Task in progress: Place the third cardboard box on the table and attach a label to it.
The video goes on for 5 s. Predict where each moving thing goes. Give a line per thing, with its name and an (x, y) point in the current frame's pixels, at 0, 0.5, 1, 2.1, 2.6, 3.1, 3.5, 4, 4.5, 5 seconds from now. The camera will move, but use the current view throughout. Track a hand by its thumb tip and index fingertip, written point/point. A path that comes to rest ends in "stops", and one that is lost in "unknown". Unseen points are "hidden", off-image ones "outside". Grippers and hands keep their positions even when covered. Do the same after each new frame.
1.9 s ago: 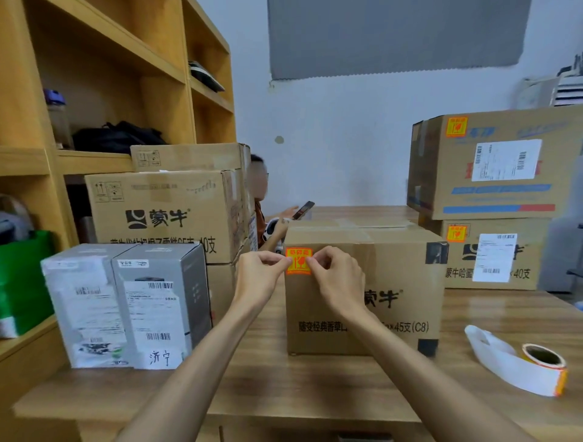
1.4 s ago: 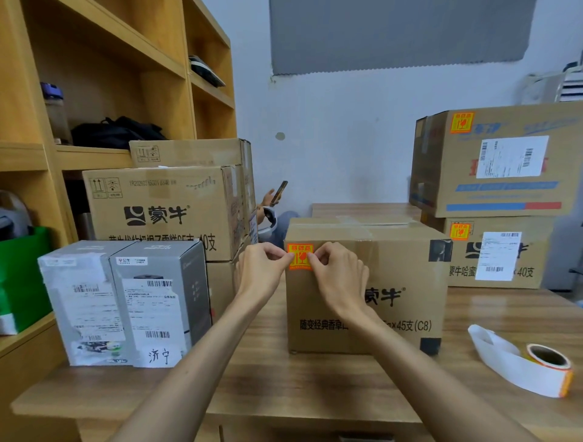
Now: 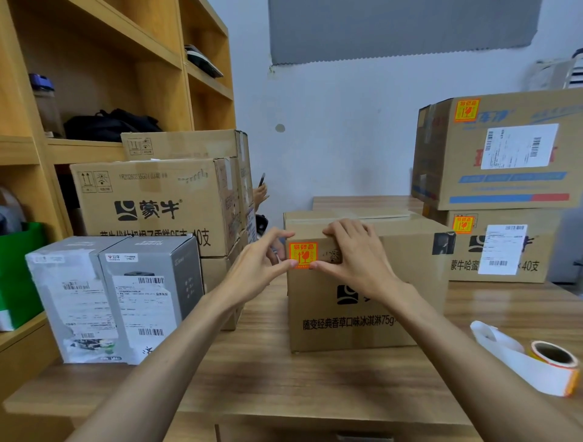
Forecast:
roll of orange labels with white backing strip: (552, 366) (552, 366) (552, 366) (552, 366) (552, 366) (569, 368) (560, 364) (556, 364) (564, 364) (565, 362)
orange fragile sticker: (302, 253) (306, 255) (328, 257) hidden hidden hidden hidden hidden hidden hidden
left hand: (296, 260)/(294, 234) (303, 266)/(296, 233) (277, 236)/(292, 207) (336, 246)/(337, 227) (493, 331)/(498, 319) (559, 381)/(550, 370) (526, 353)/(528, 361) (500, 342)/(507, 348) (512, 357)/(516, 360) (524, 364)/(536, 374)
right hand: (310, 262)/(327, 236) (311, 261)/(328, 236) (305, 268)/(330, 241) (420, 244)/(412, 223) (529, 321)/(534, 325) (581, 380)/(569, 368) (556, 371)/(549, 359) (541, 362)/(547, 359) (553, 365)/(563, 357) (531, 373)/(545, 378)

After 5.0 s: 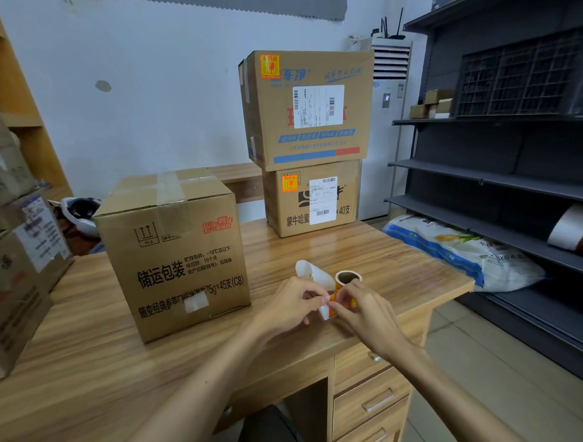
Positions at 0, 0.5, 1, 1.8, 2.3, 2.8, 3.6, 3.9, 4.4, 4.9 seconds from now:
orange fragile sticker: hidden hidden (354, 289) (358, 276) (272, 250) (169, 251) (131, 236) stops
left hand: (325, 297)/(332, 303) (328, 297)/(336, 300) (324, 292)/(328, 296) (319, 275)/(320, 262) (267, 251)/(271, 256) (155, 252)/(153, 256) (114, 229)/(115, 237) (112, 226)/(111, 234) (109, 226)/(102, 240) (114, 216)/(103, 214)
right hand: (328, 303)/(338, 303) (332, 302)/(334, 304) (347, 305)/(351, 311) (363, 281)/(373, 290) (280, 272)/(287, 277) (191, 247)/(193, 250) (136, 226)/(148, 237) (136, 224)/(147, 233) (135, 225)/(155, 233) (132, 214)/(151, 204)

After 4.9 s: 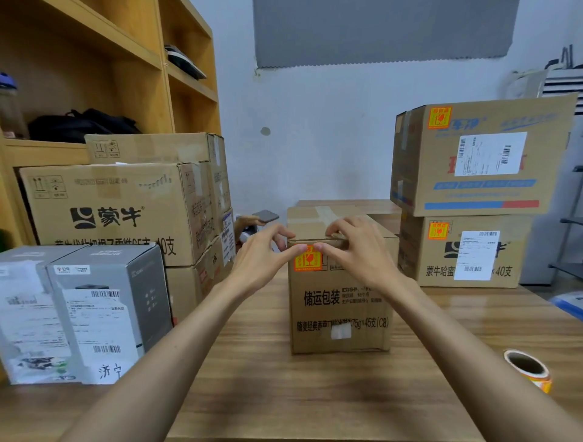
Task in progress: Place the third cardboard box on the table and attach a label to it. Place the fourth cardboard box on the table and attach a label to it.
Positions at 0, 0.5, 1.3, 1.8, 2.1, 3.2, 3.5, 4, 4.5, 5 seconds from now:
brown carton with black corner tape: (340, 284) (340, 284) (340, 284) (330, 282) (326, 280) (349, 253) (360, 240) (360, 228) (397, 237) (397, 237)
orange fragile sticker: (308, 258) (308, 258) (308, 257) (293, 255) (293, 255) hidden hidden hidden hidden hidden
left hand: (306, 242)/(295, 239) (301, 244)/(294, 240) (302, 263)/(295, 238) (281, 247)/(284, 233) (304, 258)/(303, 228) (296, 241)/(295, 218) (308, 232)/(305, 212) (315, 226)/(310, 207) (272, 184)/(274, 168) (88, 151)/(87, 133)
right hand: (317, 243)/(328, 236) (319, 247)/(329, 238) (321, 259)/(329, 238) (368, 258)/(365, 230) (335, 261)/(338, 237) (387, 232)/(398, 207) (396, 233)/(403, 206) (401, 224)/(405, 200) (349, 206)/(358, 196) (174, 169)/(193, 162)

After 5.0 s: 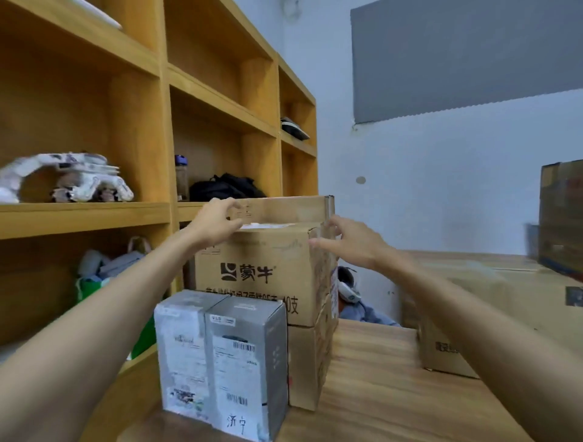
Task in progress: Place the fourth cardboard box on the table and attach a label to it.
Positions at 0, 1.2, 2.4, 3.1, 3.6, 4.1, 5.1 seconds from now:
brown Mengniu 65g x 40 carton with white shipping slip: (260, 269) (432, 304) (523, 427) stops
left hand: (243, 220)/(242, 205) (347, 253)/(334, 208) (496, 418)/(499, 388) outside outside outside outside
right hand: (310, 238)/(323, 229) (515, 263)/(515, 233) outside outside outside outside outside

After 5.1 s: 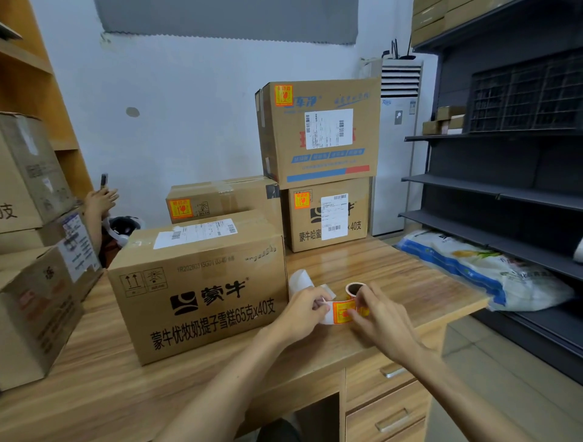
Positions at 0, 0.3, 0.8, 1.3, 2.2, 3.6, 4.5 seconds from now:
orange fragile sticker: hidden hidden hidden (360, 302) (368, 288) (137, 284) (127, 287)
left hand: (325, 304)/(329, 308) (334, 305)/(338, 311) (338, 306)/(344, 310) (329, 298)/(333, 303) (330, 285)/(334, 289) (118, 280)/(122, 287) (117, 280)/(119, 286)
right hand: (348, 314)/(358, 306) (338, 315)/(348, 314) (344, 310)/(350, 312) (361, 314)/(364, 316) (381, 297)/(384, 301) (155, 276)/(160, 283) (144, 279)/(152, 285)

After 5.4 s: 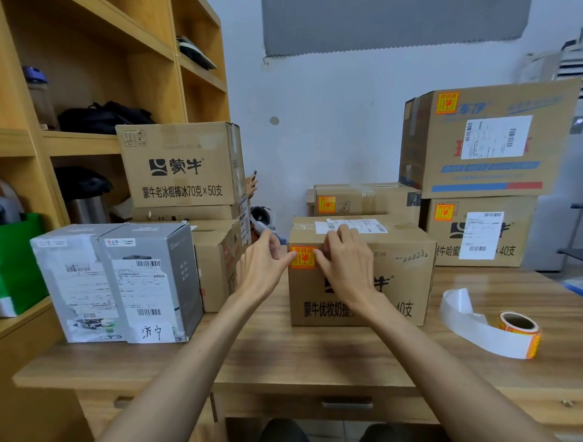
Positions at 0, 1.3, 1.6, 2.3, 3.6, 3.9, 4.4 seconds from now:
brown Mengniu 65g x 40 carton with white shipping slip: (362, 273) (362, 273) (362, 273) (368, 276) (357, 287) (363, 281) (360, 278)
orange fragile sticker: (302, 257) (303, 258) (303, 257) (323, 266) hidden hidden hidden
left hand: (294, 249)/(281, 247) (300, 258)/(294, 240) (303, 265)/(293, 240) (294, 239)/(305, 238) (313, 269)/(316, 251) (321, 262)/(323, 244) (340, 262)/(342, 246)
right hand: (320, 254)/(333, 249) (311, 261)/(329, 243) (307, 265)/(330, 243) (314, 272)/(339, 249) (405, 268)/(394, 243) (410, 263)/(400, 240) (418, 268)/(414, 249)

